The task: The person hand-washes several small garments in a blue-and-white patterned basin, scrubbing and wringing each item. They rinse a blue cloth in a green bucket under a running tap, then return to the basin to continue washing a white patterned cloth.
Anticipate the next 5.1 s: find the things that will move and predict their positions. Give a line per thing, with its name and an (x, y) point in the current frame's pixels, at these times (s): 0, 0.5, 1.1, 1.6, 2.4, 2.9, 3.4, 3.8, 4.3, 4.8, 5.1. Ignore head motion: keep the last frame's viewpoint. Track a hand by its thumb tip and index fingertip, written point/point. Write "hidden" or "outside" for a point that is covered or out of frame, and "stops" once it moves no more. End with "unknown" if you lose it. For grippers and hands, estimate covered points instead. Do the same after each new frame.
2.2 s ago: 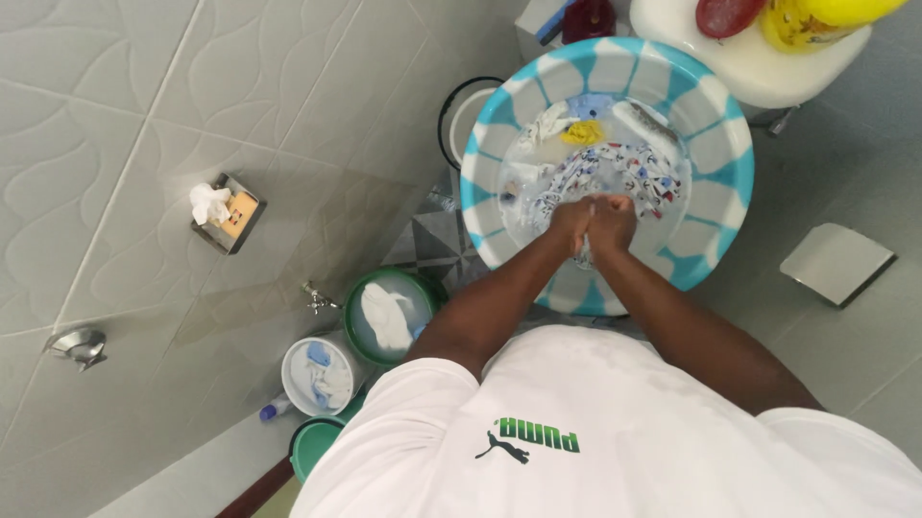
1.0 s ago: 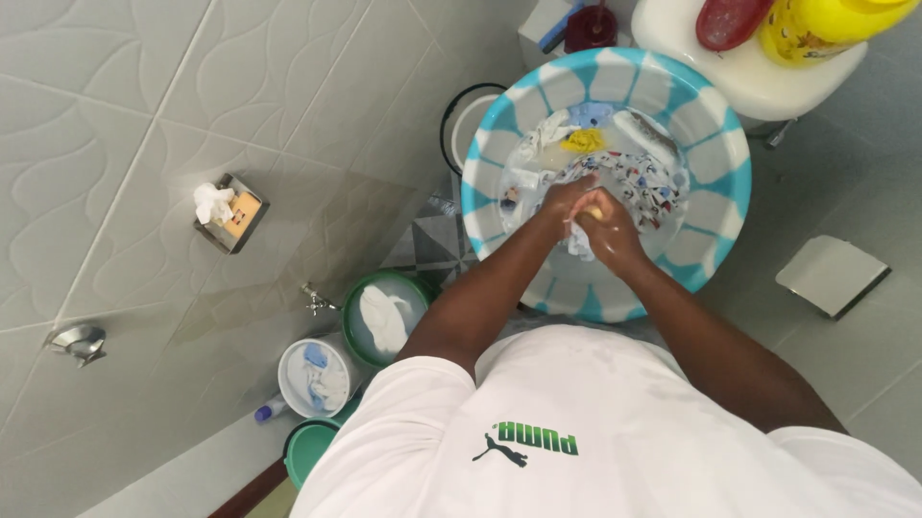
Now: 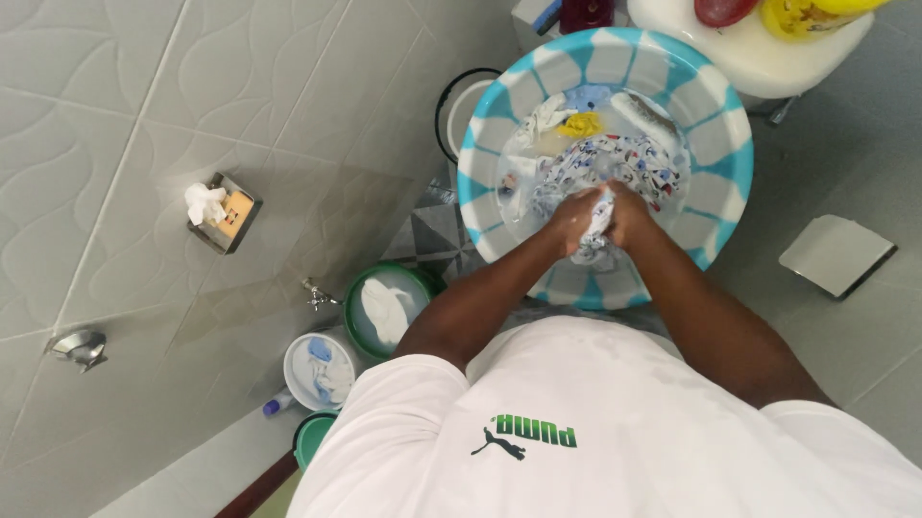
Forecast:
white cloth with blue elephant print: (605, 187) (622, 158) (605, 201) (620, 169) (592, 196) (597, 190) (606, 185) (621, 171) (596, 195) (594, 178) (630, 162)
small tan soap bar: (607, 173) (594, 182) (594, 188) (594, 192) (606, 170) (600, 167) (593, 164) (588, 162) (607, 153) (635, 129) (614, 188)
left hand: (600, 185)/(611, 194) (594, 150)/(607, 159) (610, 157)/(613, 165) (584, 162)/(591, 173) (575, 154)/(588, 160) (580, 162)/(592, 176) (598, 160)/(602, 181) (571, 137)/(574, 142) (583, 137)/(594, 150) (601, 157)/(615, 169) (597, 157)/(607, 168)
right hand: (608, 179)/(595, 181) (580, 178)/(593, 174) (609, 140)/(597, 141) (583, 193)/(587, 190) (582, 180)/(592, 171) (589, 168)/(593, 160) (610, 149)/(601, 145) (569, 155)/(576, 165) (587, 155)/(594, 149) (611, 139)/(611, 130) (600, 186)/(604, 181)

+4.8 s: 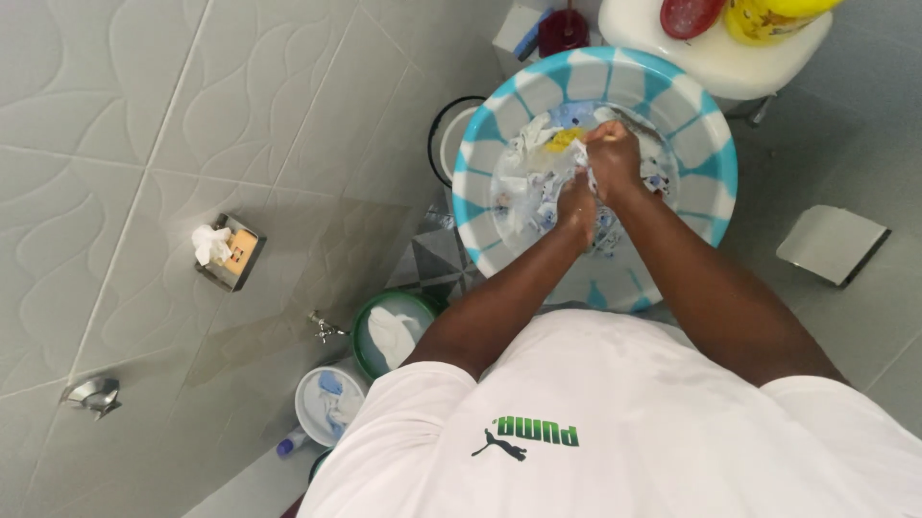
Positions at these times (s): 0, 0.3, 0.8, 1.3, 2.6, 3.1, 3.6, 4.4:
white cloth with blue elephant print: (579, 187) (612, 169) (591, 191) (592, 204) (607, 182) (605, 188) (592, 170) (598, 153)
small tan soap bar: (611, 137) (599, 195) (605, 175) hidden hidden hidden hidden (642, 112)
left hand: (584, 167)/(599, 177) (581, 167)/(593, 177) (576, 179)/(586, 198) (582, 173)/(589, 191) (593, 139)/(604, 166) (597, 139)/(605, 154) (576, 129)/(586, 141) (604, 111)/(614, 134)
right hand: (589, 149)/(589, 140) (585, 194)/(588, 189) (585, 188)/(588, 174) (593, 164)/(590, 161) (605, 146)/(612, 135) (608, 133)/(602, 139) (597, 116)/(591, 110) (615, 116)/(627, 103)

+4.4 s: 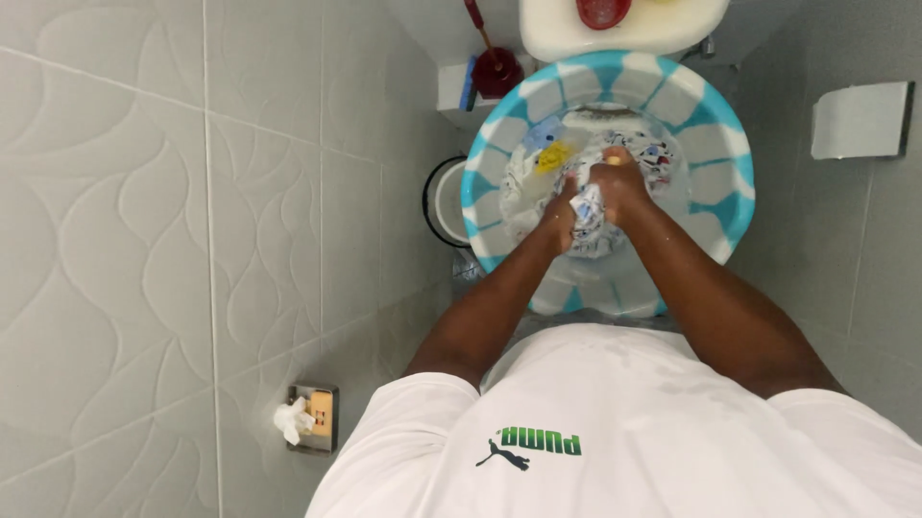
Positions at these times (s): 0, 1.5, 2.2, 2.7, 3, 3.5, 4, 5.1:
white cloth with blue elephant print: (589, 209) (596, 190) (586, 219) (578, 218) (595, 197) (582, 207) (593, 205) (576, 231)
small tan soap bar: (612, 160) (561, 208) (589, 185) (571, 202) (560, 211) hidden hidden (591, 217)
left hand: (576, 171)/(595, 182) (535, 180)/(548, 185) (555, 179)/(569, 177) (555, 200)/(562, 190) (538, 190)/(558, 193) (575, 198)/(588, 211) (584, 172)/(592, 187) (561, 211)/(576, 217)
right hand: (590, 173)/(594, 157) (557, 225)/(555, 216) (568, 189)/(576, 182) (555, 182)/(555, 178) (549, 221)/(553, 210) (575, 192)/(571, 190) (590, 177)/(581, 182) (571, 242)/(569, 229)

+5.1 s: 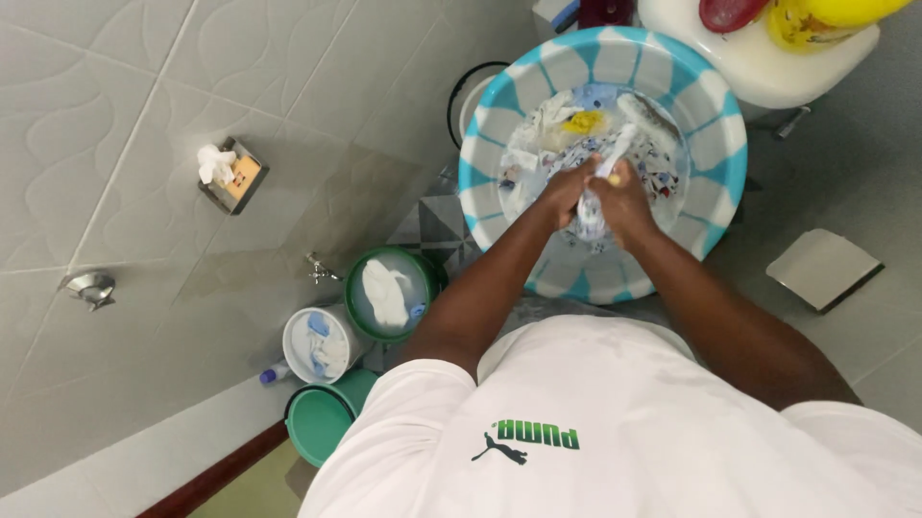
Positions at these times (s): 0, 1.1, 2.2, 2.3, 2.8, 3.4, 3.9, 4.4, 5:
white cloth with blue elephant print: (596, 180) (601, 168) (669, 132) (666, 132) (660, 136) (608, 155) (585, 131) (554, 135) (562, 169)
small tan soap bar: (615, 178) hidden (753, 30) outside outside outside outside outside hidden
left hand: (595, 155)/(601, 172) (599, 155)/(599, 176) (670, 73)/(668, 74) (673, 73)/(665, 75) (658, 82)/(648, 85) (581, 142)/(573, 131) (490, 96)/(487, 99) (426, 38)/(432, 46) (507, 176)/(512, 174)
right hand: (589, 182)/(594, 171) (605, 157)/(606, 164) (759, 13)/(749, 19) outside (739, 12)/(737, 3) (632, 105)/(626, 93) (755, 23)/(768, 1) (655, 123)/(675, 70) (601, 150)/(614, 135)

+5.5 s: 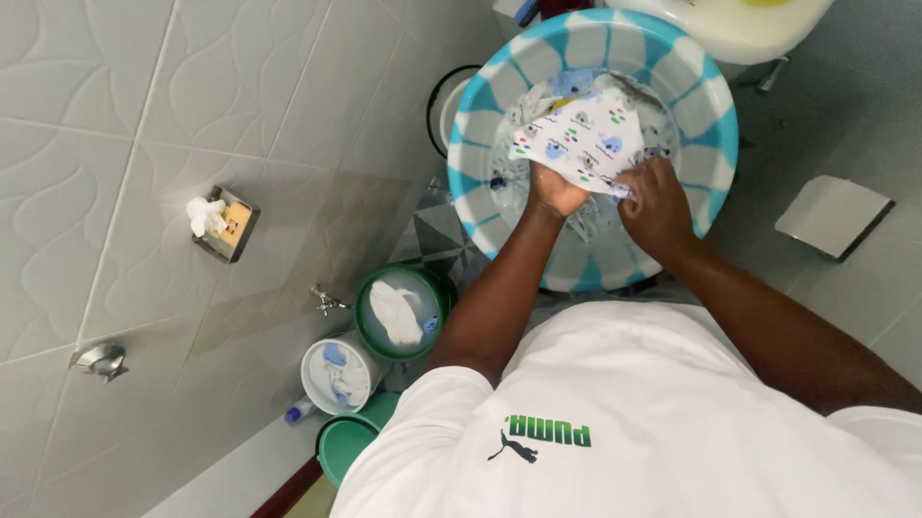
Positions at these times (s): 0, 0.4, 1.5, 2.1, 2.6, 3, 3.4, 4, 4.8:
white cloth with blue elephant print: (583, 147) (568, 129) (573, 162) (602, 161) (587, 170) (586, 157) (581, 155) (573, 182) (576, 150)
left hand: (541, 124)/(583, 109) (500, 114)/(554, 85) (550, 186)/(566, 184) (574, 149)/(581, 153) (569, 188)/(576, 186) (562, 160)/(580, 161) (587, 142)/(597, 149) (539, 176)/(550, 171) (504, 158)/(542, 141)
right hand: (630, 200)/(622, 180) (605, 192)/(587, 198) (568, 182)/(576, 170) (598, 134)/(599, 151) (594, 146)/(606, 138) (572, 183)/(583, 175) (583, 147)/(592, 145) (580, 192)/(569, 195) (639, 123)/(642, 88)

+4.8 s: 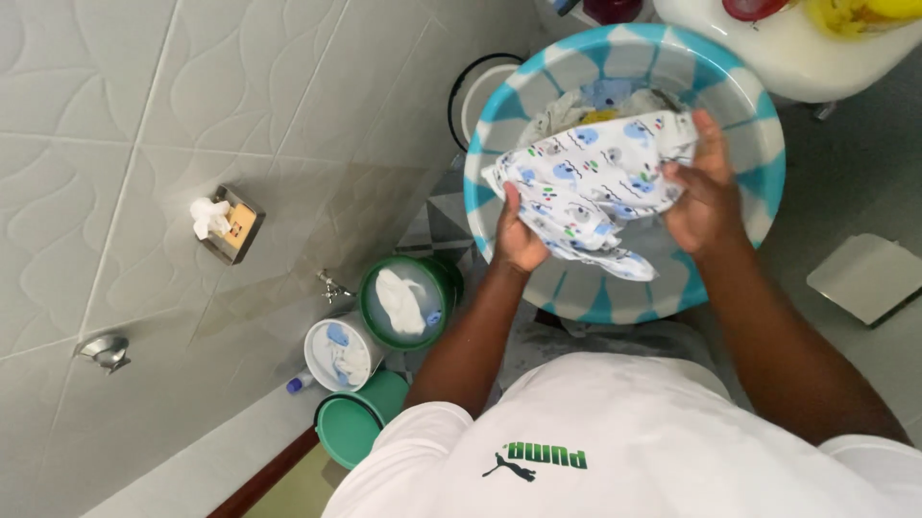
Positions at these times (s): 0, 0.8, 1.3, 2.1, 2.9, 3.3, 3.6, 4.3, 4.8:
white cloth with blue elephant print: (594, 187) (606, 211) (605, 180) (601, 189) (602, 185) (604, 184) (597, 179) (608, 185) (585, 172)
left hand: (515, 186)/(557, 168) (585, 223)/(599, 219) (592, 170)/(608, 177) (573, 203)/(583, 191) (594, 173)/(602, 170) (494, 165)/(514, 156) (577, 193)/(593, 190) (543, 189)/(560, 176) (612, 179)/(627, 186)
right hand: (666, 170)/(675, 127) (629, 182)/(638, 176) (611, 158)/(611, 176) (615, 190)/(629, 198) (618, 157)/(615, 161) (730, 119)/(707, 102) (637, 208)/(639, 209) (668, 177)/(705, 147) (589, 181)/(601, 205)

